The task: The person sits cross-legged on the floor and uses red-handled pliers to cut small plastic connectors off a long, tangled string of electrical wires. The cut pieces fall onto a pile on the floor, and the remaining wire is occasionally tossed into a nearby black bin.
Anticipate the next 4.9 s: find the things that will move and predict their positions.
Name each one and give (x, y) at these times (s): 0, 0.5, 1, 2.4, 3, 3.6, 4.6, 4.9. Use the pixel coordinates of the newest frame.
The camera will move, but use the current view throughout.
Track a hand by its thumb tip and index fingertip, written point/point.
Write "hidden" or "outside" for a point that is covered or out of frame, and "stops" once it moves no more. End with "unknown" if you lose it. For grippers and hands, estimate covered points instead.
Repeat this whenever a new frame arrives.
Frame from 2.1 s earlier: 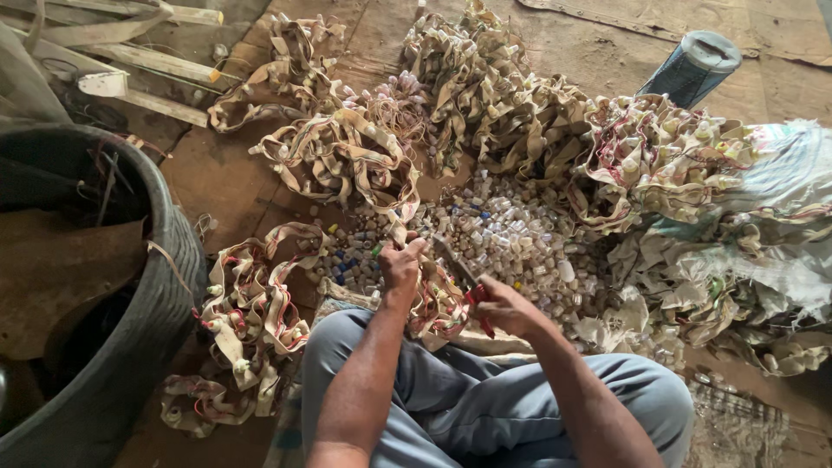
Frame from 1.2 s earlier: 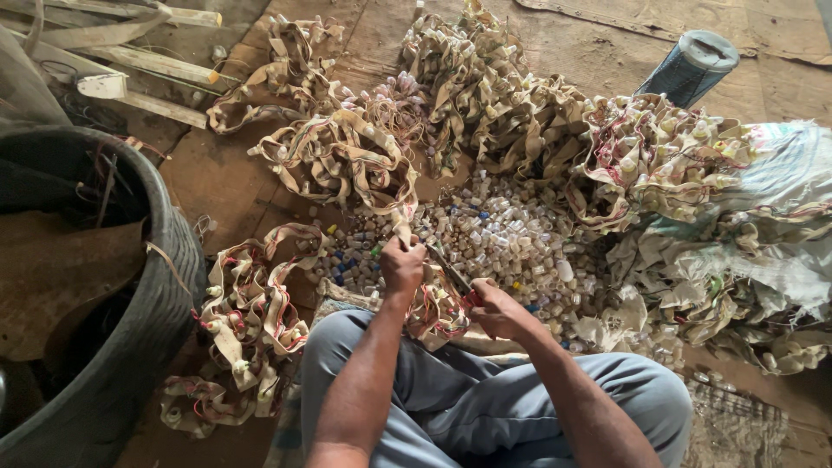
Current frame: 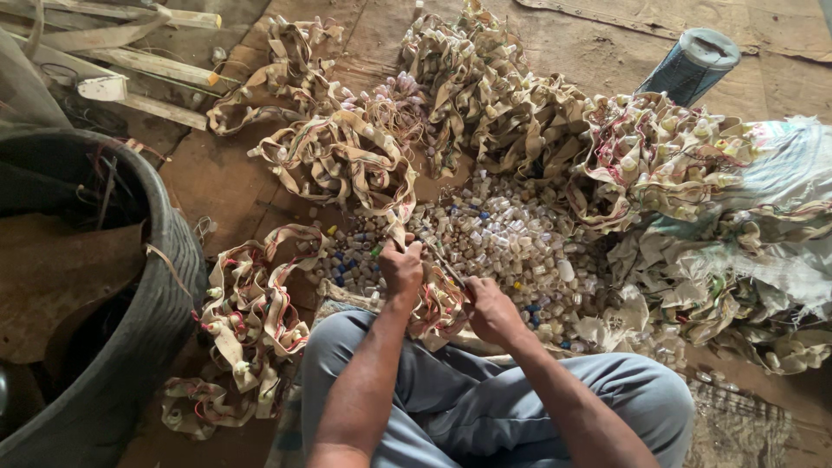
red-handled pliers: (456, 279) (455, 277) (454, 276) (472, 279) (480, 311) stops
long tangled beige strip with red wires and connectors: (400, 235) (401, 235) (405, 235) (415, 240) (456, 261) (449, 256) stops
left hand: (417, 240)/(414, 236) (419, 240)/(415, 236) (423, 244)/(421, 239) (420, 255)/(426, 253) (471, 308)/(469, 308) (455, 267)/(459, 257) (454, 264)/(449, 254) (460, 264)/(456, 255)
right hand: (464, 301)/(463, 283) (467, 302)/(471, 295) (471, 302)/(473, 295) (467, 292)/(471, 296) (468, 264)/(467, 263) (469, 276)/(461, 265) (474, 273)/(465, 258) (476, 265)/(471, 268)

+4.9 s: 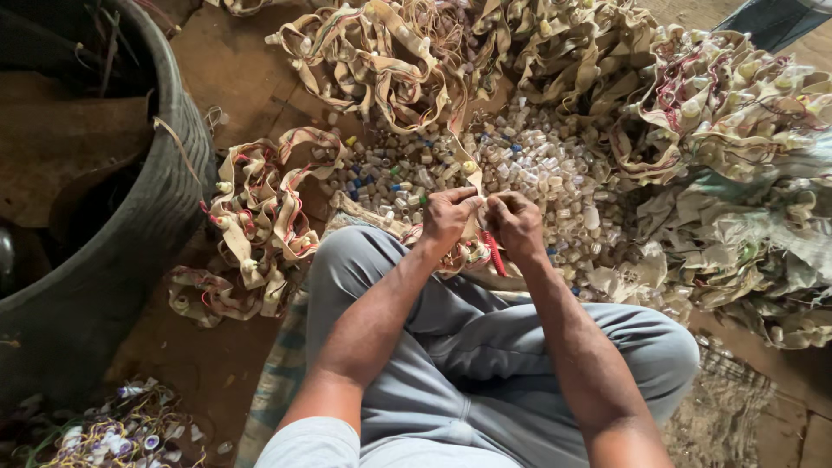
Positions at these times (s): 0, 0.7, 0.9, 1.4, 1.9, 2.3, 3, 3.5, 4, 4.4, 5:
red-handled pliers: (491, 247) (491, 247) (491, 247) (491, 247) (494, 236) (503, 205) (477, 219) (476, 222) (478, 224) (474, 222) (464, 218)
long tangled beige strip with red wires and connectors: (472, 186) (471, 189) (465, 187) (461, 188) (445, 177) (428, 167) (418, 165) stops
left hand: (479, 199)/(475, 188) (481, 196)/(467, 188) (479, 195)/(457, 187) (480, 205)/(469, 190) (471, 195)/(458, 178) (452, 180)/(438, 170) (440, 173)/(428, 160) (439, 175)/(429, 160) (436, 185)/(431, 171) (439, 177)/(432, 162) (440, 172)/(432, 159)
right hand: (495, 202)/(489, 204) (489, 202)/(481, 203) (497, 200)/(488, 203) (494, 201)/(486, 209) (491, 249)/(510, 234) (492, 222)/(484, 224) (479, 245)/(487, 250) (480, 252)/(485, 250) (487, 244)/(483, 247) (475, 246)/(488, 238) (458, 237)/(468, 258)

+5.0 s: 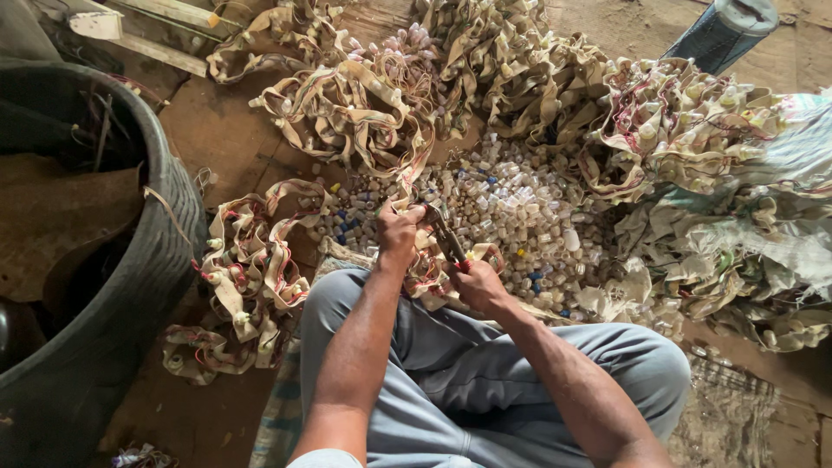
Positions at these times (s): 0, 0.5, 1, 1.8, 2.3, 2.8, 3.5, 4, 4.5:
right hand: (445, 266)/(458, 287) (448, 268)/(453, 276) (447, 271)/(451, 281) (463, 278)/(467, 277) (464, 275)/(452, 262) (440, 264)/(435, 273) (446, 271)/(447, 281) (455, 273)/(461, 272) (452, 275)/(460, 274)

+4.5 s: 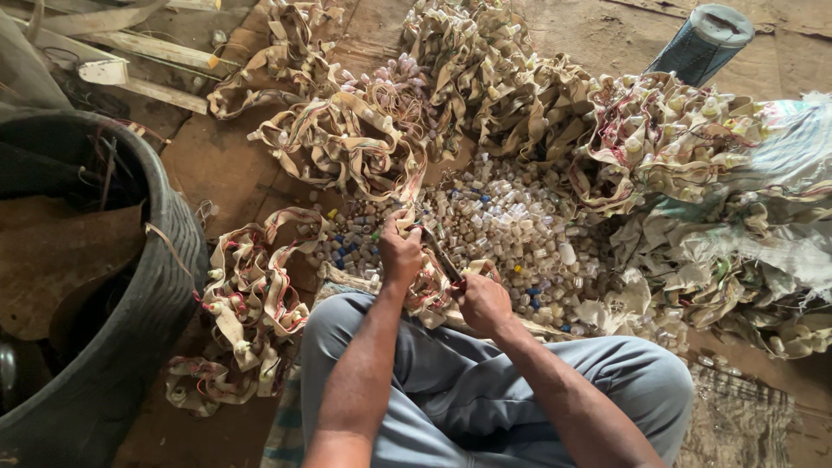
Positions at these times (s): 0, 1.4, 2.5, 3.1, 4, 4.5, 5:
red-handled pliers: (447, 266) (459, 270) (456, 266) (453, 268) (443, 294) (468, 268) (478, 279)
long tangled beige strip with red wires and connectors: (404, 221) (398, 224) (408, 226) (408, 224) (380, 220) (406, 221) (405, 215)
left hand: (417, 227)/(410, 213) (413, 226)/(401, 213) (421, 237)/(418, 223) (417, 237)/(413, 219) (364, 202)/(363, 208) (400, 214)/(408, 213) (409, 217)/(407, 200)
right hand: (450, 290)/(458, 289) (455, 282)/(460, 289) (470, 285)/(476, 284) (449, 290)/(459, 274) (436, 310)/(437, 315) (458, 280)/(460, 282) (466, 274)/(465, 280)

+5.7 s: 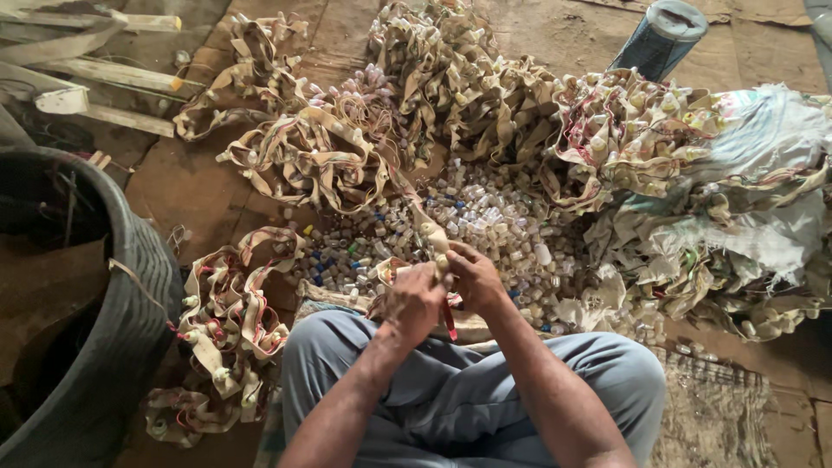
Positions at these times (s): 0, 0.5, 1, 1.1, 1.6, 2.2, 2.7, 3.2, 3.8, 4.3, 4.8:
red-handled pliers: (447, 316) (447, 316) (447, 316) (447, 316) (447, 316) (447, 316) (444, 307) (460, 277) (436, 261) (431, 269) (432, 277)
long tangled beige strip with red wires and connectors: (434, 243) (436, 243) (424, 244) (427, 244) (421, 242) (412, 239) (393, 232) (380, 231) (368, 229) stops
left hand: (447, 285)/(443, 278) (439, 263)/(432, 243) (434, 261)/(426, 254) (440, 261)/(433, 259) (432, 255)/(426, 258) (439, 261)/(421, 237) (413, 248)/(397, 234) (396, 243)/(382, 230) (385, 240)/(371, 229) stops
right hand: (450, 251)/(440, 243) (450, 247)/(448, 240) (444, 260)/(441, 249) (451, 258)/(444, 250) (440, 267)/(443, 272) (447, 254)/(443, 262) (432, 308)/(453, 319) (456, 291)/(460, 293) (454, 304)/(444, 293) (447, 305)/(444, 288) (447, 305)/(445, 299)

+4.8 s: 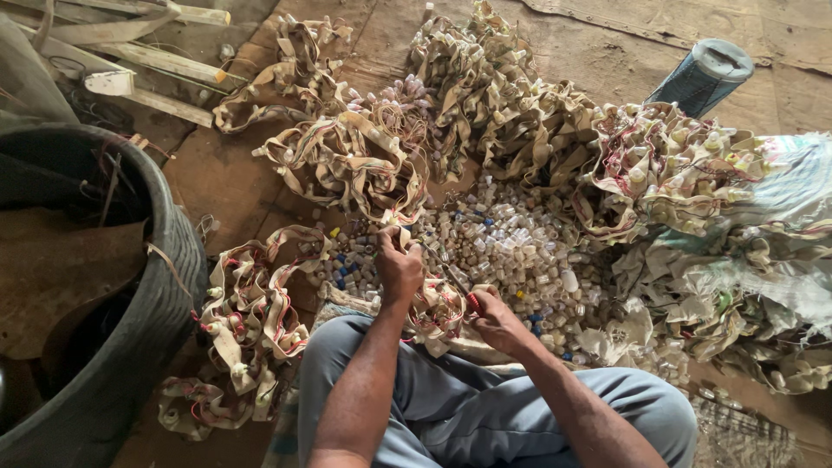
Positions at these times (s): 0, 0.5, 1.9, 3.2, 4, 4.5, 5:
red-handled pliers: (462, 287) (462, 288) (484, 308) (484, 308) (473, 300) (491, 264) (499, 265)
long tangled beige strip with red wires and connectors: (398, 231) (406, 233) (467, 254) (436, 250) (430, 251) (416, 243) (410, 239)
left hand: (414, 242)/(400, 232) (419, 245)/(408, 231) (467, 290)/(478, 274) (455, 263)/(455, 261) (447, 267)/(447, 268) (438, 269)/(439, 254) (423, 257)/(421, 250)
right hand: (471, 316)/(470, 310) (472, 316)/(470, 306) (485, 263)/(479, 264) (477, 265)/(472, 277) (474, 310)/(492, 294) (488, 280)/(492, 283) (490, 293)/(491, 293)

